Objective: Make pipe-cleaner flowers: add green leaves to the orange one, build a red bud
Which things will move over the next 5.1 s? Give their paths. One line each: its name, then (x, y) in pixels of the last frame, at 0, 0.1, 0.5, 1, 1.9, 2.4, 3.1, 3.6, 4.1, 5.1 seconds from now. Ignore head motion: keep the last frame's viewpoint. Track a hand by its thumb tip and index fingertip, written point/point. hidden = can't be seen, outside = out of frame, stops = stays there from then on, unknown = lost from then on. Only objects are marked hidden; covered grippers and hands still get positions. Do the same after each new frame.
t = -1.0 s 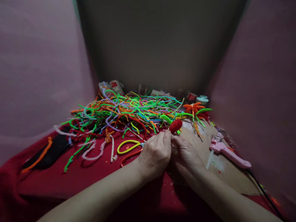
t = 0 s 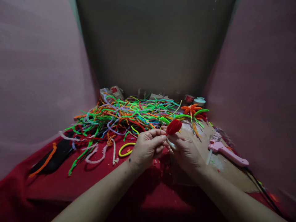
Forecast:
red pipe-cleaner bud on a stem: (173, 128) (173, 128) (173, 128) (170, 127) (169, 127) (167, 122) (169, 119) (169, 124) (170, 124) (172, 123)
left hand: (169, 136)/(167, 136) (168, 137)/(166, 137) (167, 138)/(166, 143) (164, 139)/(166, 135) (165, 136)/(166, 138) (163, 134)/(166, 132) (168, 126)/(164, 130) (166, 131)/(163, 139) (165, 130)/(168, 135) (169, 132)/(168, 139)
right hand: (169, 135)/(166, 133) (169, 134)/(166, 131) (167, 135)/(166, 130) (166, 137)/(166, 133) (166, 135)/(162, 131) (165, 132)/(164, 128) (168, 128)/(165, 124) (165, 131)/(161, 126) (167, 128)/(166, 127) (167, 128)/(165, 126)

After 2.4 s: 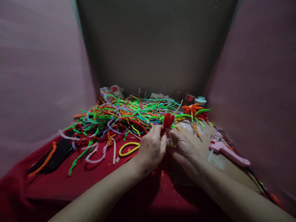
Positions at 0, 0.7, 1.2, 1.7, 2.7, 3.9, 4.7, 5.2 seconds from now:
red pipe-cleaner bud on a stem: (168, 122) (170, 119) (171, 124) (172, 123) (174, 122) (173, 123) (173, 123) (179, 121)
left hand: (164, 134)/(167, 132) (169, 125)/(166, 130) (168, 131)/(165, 139) (167, 129)/(169, 135) (171, 131)/(169, 139) (168, 134)/(166, 141) (170, 135)/(167, 144) (174, 121)/(178, 115)
right hand: (166, 131)/(166, 127) (169, 128)/(166, 123) (167, 130)/(162, 126) (169, 128)/(168, 127) (168, 128)/(166, 126) (168, 129)/(164, 126) (169, 132)/(164, 131) (174, 128)/(168, 122)

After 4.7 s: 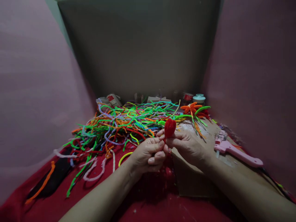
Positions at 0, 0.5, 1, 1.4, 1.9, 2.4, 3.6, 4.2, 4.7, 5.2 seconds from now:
red pipe-cleaner bud on a stem: (170, 129) (175, 127) (172, 131) (171, 133) (171, 137) (171, 140) (183, 117) (181, 120) (180, 123) (179, 121)
left hand: (167, 143)/(166, 153) (168, 129)/(173, 120) (173, 132)/(180, 126) (175, 137)/(183, 129) (174, 140)/(178, 142) (165, 144)/(174, 145) (168, 123)/(171, 120) (173, 134)/(167, 133) (168, 135)/(169, 133) (165, 134)/(171, 131)
right hand: (167, 140)/(160, 139) (171, 134)/(163, 129) (170, 138)/(164, 142) (170, 139)/(163, 143) (171, 138)/(166, 139) (170, 139)/(166, 141) (175, 127)/(170, 125) (174, 126)/(173, 127) (174, 128)/(174, 132) (173, 128)/(170, 129)

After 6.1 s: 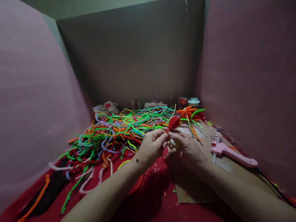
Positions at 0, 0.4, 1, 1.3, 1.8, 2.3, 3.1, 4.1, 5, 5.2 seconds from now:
left hand: (169, 134)/(169, 142) (168, 133)/(169, 139) (169, 136)/(170, 142) (173, 138)/(171, 145) (168, 143)/(168, 141) (167, 135)/(169, 141) (167, 135)/(169, 138) (166, 141)/(168, 149) (169, 142)/(172, 151) (168, 139)/(172, 149)
right hand: (169, 134)/(164, 133) (169, 134)/(168, 136) (169, 135)/(167, 135) (168, 135)/(167, 132) (168, 135)/(169, 133) (167, 135)/(164, 133) (168, 136)/(167, 137) (166, 137)/(165, 136) (167, 138)/(165, 138) (167, 137)/(165, 140)

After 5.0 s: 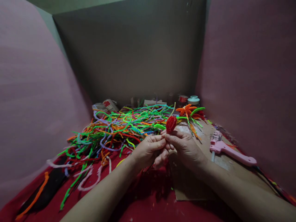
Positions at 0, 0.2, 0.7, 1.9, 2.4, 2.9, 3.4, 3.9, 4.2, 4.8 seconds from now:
red pipe-cleaner bud on a stem: (171, 125) (171, 125) (168, 128) (165, 132) (167, 132) (167, 132) (167, 133) (167, 132) stops
scissors with red and yellow handles: (123, 163) (123, 163) (134, 168) (140, 149) (150, 145) (150, 145) (150, 145) (149, 144) (145, 143) (148, 148)
left hand: (167, 140)/(171, 150) (167, 137)/(170, 147) (135, 159)/(135, 157) (127, 160)/(137, 145) (139, 152)/(145, 139) (139, 152)/(144, 140) (137, 154)/(145, 140) (135, 155)/(144, 140) (132, 153)/(141, 140) (136, 158)/(144, 145)
right hand: (165, 136)/(163, 137) (165, 135)/(163, 138) (163, 137)/(163, 139) (161, 144)/(158, 139) (162, 143)/(158, 135) (163, 142)/(158, 135) (162, 142)/(158, 136) (162, 142)/(158, 135) (162, 141)/(159, 138) (161, 143)/(157, 139)

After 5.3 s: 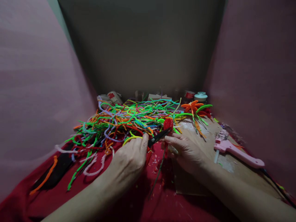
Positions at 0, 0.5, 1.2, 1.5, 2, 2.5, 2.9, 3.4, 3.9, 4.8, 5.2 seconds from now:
scissors with red and yellow handles: (151, 141) (149, 139) (151, 140) (151, 140) (153, 141) (153, 141) (153, 141) (154, 142) (154, 147) (141, 133) (144, 145)
left hand: (138, 148)/(147, 136) (136, 147)/(146, 135) (138, 147)/(146, 133) (138, 148)/(146, 133) (137, 152)/(147, 139) (139, 150)/(147, 137) (138, 151)/(147, 135) (137, 153)/(146, 138) (138, 159)/(149, 146) (131, 142)/(138, 133) (136, 149)/(141, 146)
right hand: (164, 139)/(161, 139) (162, 139)/(160, 137) (165, 139)/(161, 134) (165, 139)/(161, 135) (165, 139)/(163, 139) (165, 139)/(162, 134) (166, 139)/(163, 131) (167, 139)/(163, 132) (167, 138)/(163, 130) (166, 139)/(162, 139) (172, 142)/(162, 143)

